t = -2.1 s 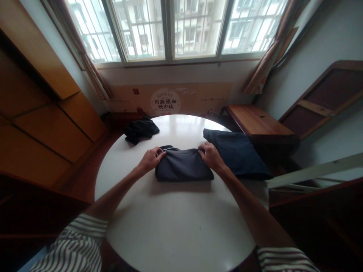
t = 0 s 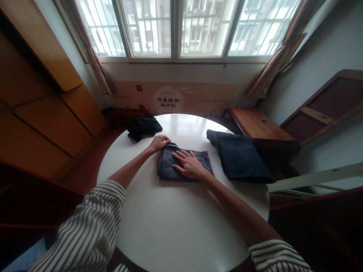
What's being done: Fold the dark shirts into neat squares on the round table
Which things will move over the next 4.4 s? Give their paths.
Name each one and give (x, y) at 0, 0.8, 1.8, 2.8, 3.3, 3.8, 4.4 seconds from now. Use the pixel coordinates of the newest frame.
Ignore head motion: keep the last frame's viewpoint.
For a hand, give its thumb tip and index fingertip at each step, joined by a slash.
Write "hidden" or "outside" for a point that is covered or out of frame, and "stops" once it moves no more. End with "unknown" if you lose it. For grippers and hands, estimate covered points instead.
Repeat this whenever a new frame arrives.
folded dark grey shirt: (185, 164) (186, 166) (175, 180) (172, 180) (174, 179) (173, 179) (185, 168)
left hand: (170, 141)/(169, 142) (166, 178)/(163, 174) (165, 152)/(166, 152) (153, 159)/(151, 167) (161, 182)/(155, 189) (157, 172)/(150, 167) (171, 173)/(169, 170)
right hand: (173, 166)/(172, 154) (168, 184)/(163, 163) (184, 170)/(186, 157) (170, 182)/(165, 180) (164, 160)/(162, 151) (174, 161)/(178, 157) (194, 147)/(193, 136)

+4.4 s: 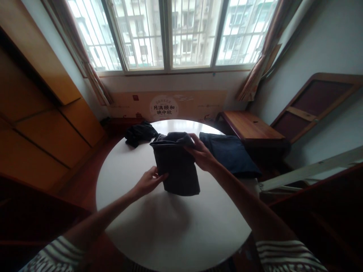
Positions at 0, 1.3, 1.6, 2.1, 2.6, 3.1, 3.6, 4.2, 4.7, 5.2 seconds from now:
folded dark grey shirt: (175, 164) (229, 153) (232, 152) stops
black polo shirt: (140, 134) (140, 134) (140, 134) (147, 134) (168, 153) (173, 151) (169, 154) (172, 165) (174, 178) (174, 180)
right hand: (184, 146)/(184, 138) (214, 142)/(216, 134) (207, 150)/(204, 147) (196, 164)/(193, 166) (190, 163)/(185, 160) (203, 154)/(201, 155) (209, 156)/(204, 157) (191, 162)/(191, 155) (189, 168)/(191, 174) (193, 166)/(192, 166)

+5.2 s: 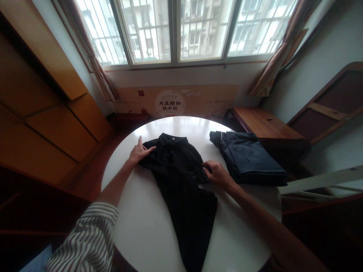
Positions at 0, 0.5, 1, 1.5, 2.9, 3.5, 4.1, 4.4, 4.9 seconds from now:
black polo shirt: (181, 183) (183, 192) (181, 176) (182, 167) (171, 168) (167, 189) (168, 173) (169, 170) (166, 163)
left hand: (154, 147)/(144, 139) (159, 161)/(158, 161) (155, 132)/(155, 128) (178, 180)/(173, 177) (140, 192)/(135, 193) (153, 179)/(155, 179) (169, 144)/(168, 138) (169, 140)/(167, 135) (175, 203)/(177, 189)
right hand: (203, 168)/(201, 168) (203, 170)/(203, 166) (209, 144)/(208, 142) (195, 177)/(198, 173) (204, 193)/(197, 186) (192, 191)/(186, 187) (184, 149)/(183, 144) (183, 147)/(181, 143) (220, 198)/(212, 187)

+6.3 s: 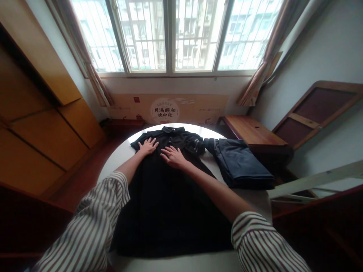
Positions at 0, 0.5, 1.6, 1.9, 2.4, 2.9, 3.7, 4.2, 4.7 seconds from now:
black polo shirt: (168, 181) (172, 180) (173, 180) (169, 180) (168, 183) (170, 178) (172, 175) (170, 184) (170, 183)
left hand: (158, 143)/(155, 138) (150, 138)/(144, 136) (150, 140)/(146, 139) (152, 141)/(150, 145) (151, 144)/(150, 138) (150, 129)/(151, 124) (128, 227)/(146, 217) (133, 210)/(133, 208) (141, 140)/(138, 138)
right hand: (161, 163)/(161, 156) (132, 212)/(132, 186) (182, 130)/(185, 131) (171, 131)/(178, 131) (174, 142)/(175, 139) (180, 128)/(178, 122) (225, 235)/(209, 223) (217, 231)/(213, 238) (159, 200)/(152, 187)

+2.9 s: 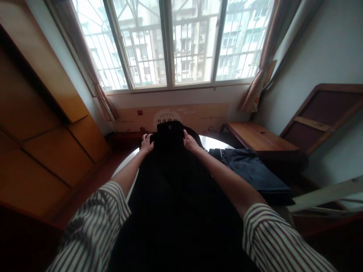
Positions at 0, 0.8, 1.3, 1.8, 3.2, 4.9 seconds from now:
black polo shirt: (177, 193) (179, 191) (177, 202) (177, 199) hidden (180, 201)
left hand: (154, 142)/(155, 137) (134, 256)/(153, 242) (139, 235)/(138, 232) (146, 153)/(143, 152) unknown
right hand: (184, 140)/(182, 134) (245, 265)/(225, 249) (236, 262)/(233, 271) (167, 222)/(158, 206) (168, 254)/(153, 230) (202, 150)/(204, 149)

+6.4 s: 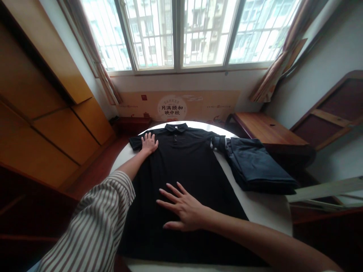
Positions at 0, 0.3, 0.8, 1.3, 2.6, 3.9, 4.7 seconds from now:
left hand: (159, 140)/(156, 135) (160, 200)/(166, 185) (124, 254)/(134, 240) (120, 246)/(131, 240) (99, 244)/(106, 252) (143, 137)/(139, 133) (163, 146)/(161, 141)
right hand: (165, 231)/(156, 201) (173, 233)/(162, 204) (231, 268)/(211, 238) (234, 258)/(219, 239) (253, 259)/(239, 259) (142, 240)/(131, 215) outside

